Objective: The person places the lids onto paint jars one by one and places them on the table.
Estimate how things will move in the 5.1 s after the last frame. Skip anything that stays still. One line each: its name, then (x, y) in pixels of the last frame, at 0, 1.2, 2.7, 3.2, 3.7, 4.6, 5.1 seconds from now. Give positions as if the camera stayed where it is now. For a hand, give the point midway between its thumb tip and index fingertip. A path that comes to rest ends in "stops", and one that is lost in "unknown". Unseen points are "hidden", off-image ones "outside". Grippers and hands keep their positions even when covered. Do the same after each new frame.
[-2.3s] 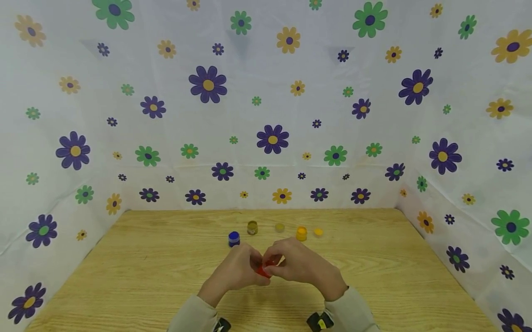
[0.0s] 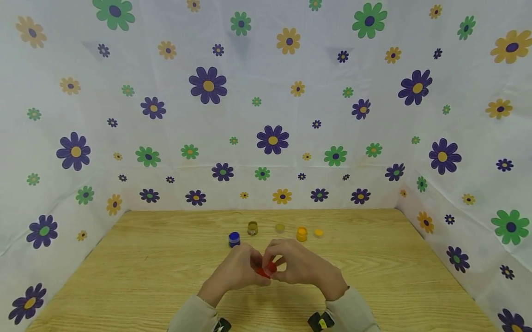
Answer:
red paint jar: (262, 271) (262, 271) (261, 270) (262, 270) (262, 269) (259, 259) (258, 264)
red jar lid: (270, 267) (270, 267) (268, 266) (269, 266) (268, 264) (260, 254) (258, 259)
left hand: (262, 271) (261, 270) (261, 270) (262, 269) (262, 269) (253, 257) (253, 244)
right hand: (259, 267) (259, 265) (256, 262) (257, 266) (256, 264) (280, 235) (280, 235)

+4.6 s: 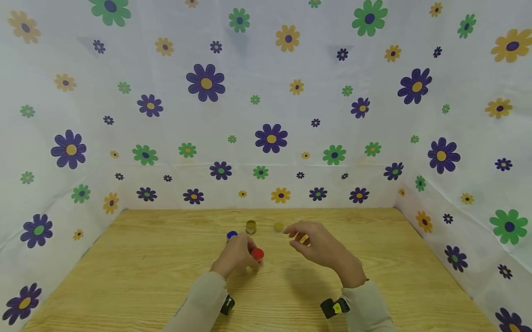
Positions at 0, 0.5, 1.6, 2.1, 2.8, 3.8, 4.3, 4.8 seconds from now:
gold paint jar: (251, 227) (251, 227) (251, 226) (253, 221) (250, 228) (252, 243) (258, 248) (264, 253)
gold jar lid: (278, 226) (278, 226) (278, 226) (278, 226) (278, 226) (275, 232) (279, 249) (280, 245)
left hand: (252, 256) (251, 243) (244, 225) (248, 219) (245, 230) (249, 244) (255, 248) (258, 251)
right hand: (278, 234) (279, 235) (279, 236) (280, 233) (265, 226) (264, 232) (265, 248) (266, 243)

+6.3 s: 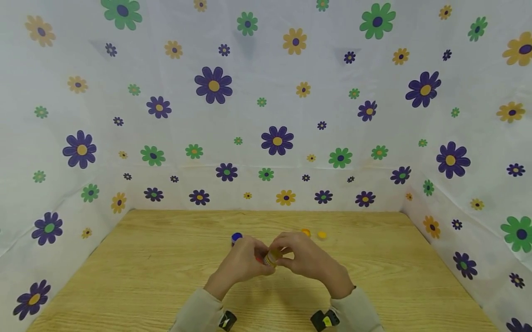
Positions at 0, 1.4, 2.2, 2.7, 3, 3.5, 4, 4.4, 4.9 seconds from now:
gold jar lid: (275, 255) (275, 259) stops
right hand: (263, 253) (262, 255) (264, 253) (265, 253) (265, 259) (264, 255) (266, 251) (271, 245) (265, 259)

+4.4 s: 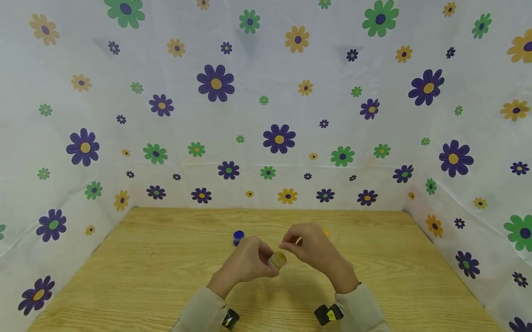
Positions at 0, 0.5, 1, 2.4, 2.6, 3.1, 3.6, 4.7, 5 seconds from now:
right hand: (272, 242) (267, 257) (265, 254) (265, 256) (265, 255) (263, 252) (264, 256) stops

